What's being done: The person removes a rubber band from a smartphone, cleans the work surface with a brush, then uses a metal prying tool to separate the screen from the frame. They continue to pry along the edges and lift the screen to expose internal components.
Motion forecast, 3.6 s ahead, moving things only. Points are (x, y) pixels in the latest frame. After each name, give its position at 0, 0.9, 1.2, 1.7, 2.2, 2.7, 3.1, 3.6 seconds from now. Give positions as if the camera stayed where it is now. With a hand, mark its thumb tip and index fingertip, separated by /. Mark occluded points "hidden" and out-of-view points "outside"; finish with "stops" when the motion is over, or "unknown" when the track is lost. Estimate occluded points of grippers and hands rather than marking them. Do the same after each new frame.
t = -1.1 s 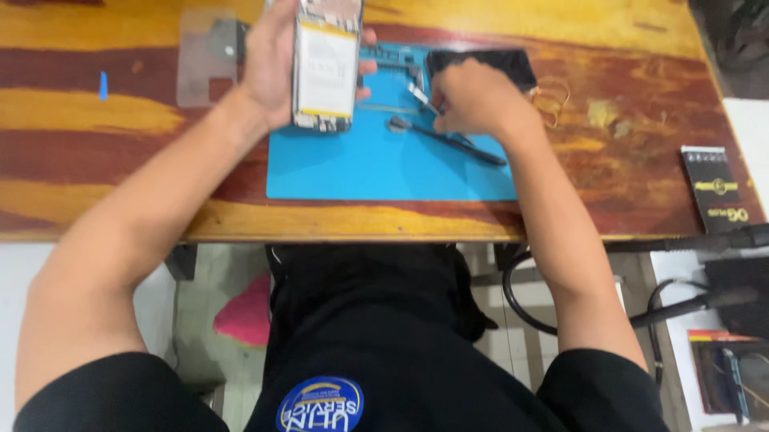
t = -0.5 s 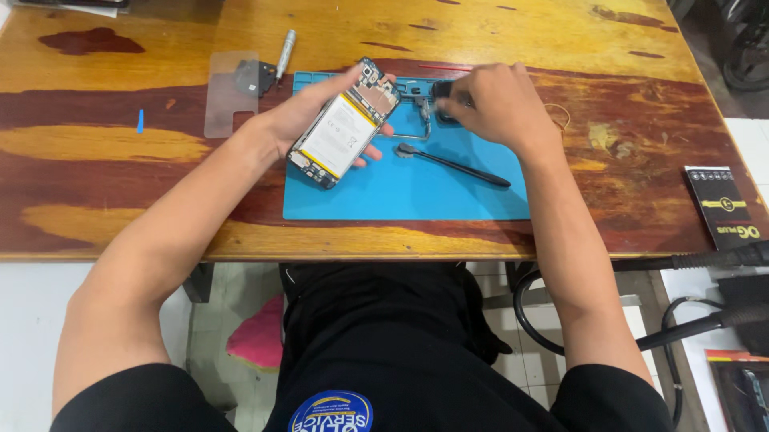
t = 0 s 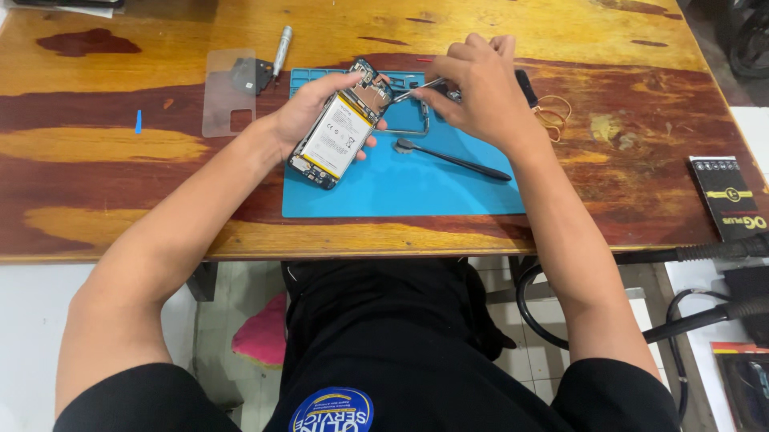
opened smartphone with exposed battery: (341, 124) (348, 127) (349, 125) (351, 93) (362, 127) (330, 146) stops
thin metal prying tool: (419, 89) (415, 96) (417, 95) (424, 44) (417, 50) (403, 126) (412, 132) (411, 135)
left hand: (360, 81)/(388, 91) (346, 148)/(379, 86) (351, 136)/(385, 87) (353, 75)/(371, 50) (379, 127)/(390, 107) (347, 148)/(345, 124) (344, 147)/(337, 126) (343, 149)/(331, 130)
right hand: (416, 95)/(431, 83) (417, 104)/(430, 93) (420, 103)/(435, 94) (406, 98)/(439, 53) (395, 108)/(428, 63) (408, 130)/(422, 120) (405, 140)/(421, 129) (401, 142)/(419, 136)

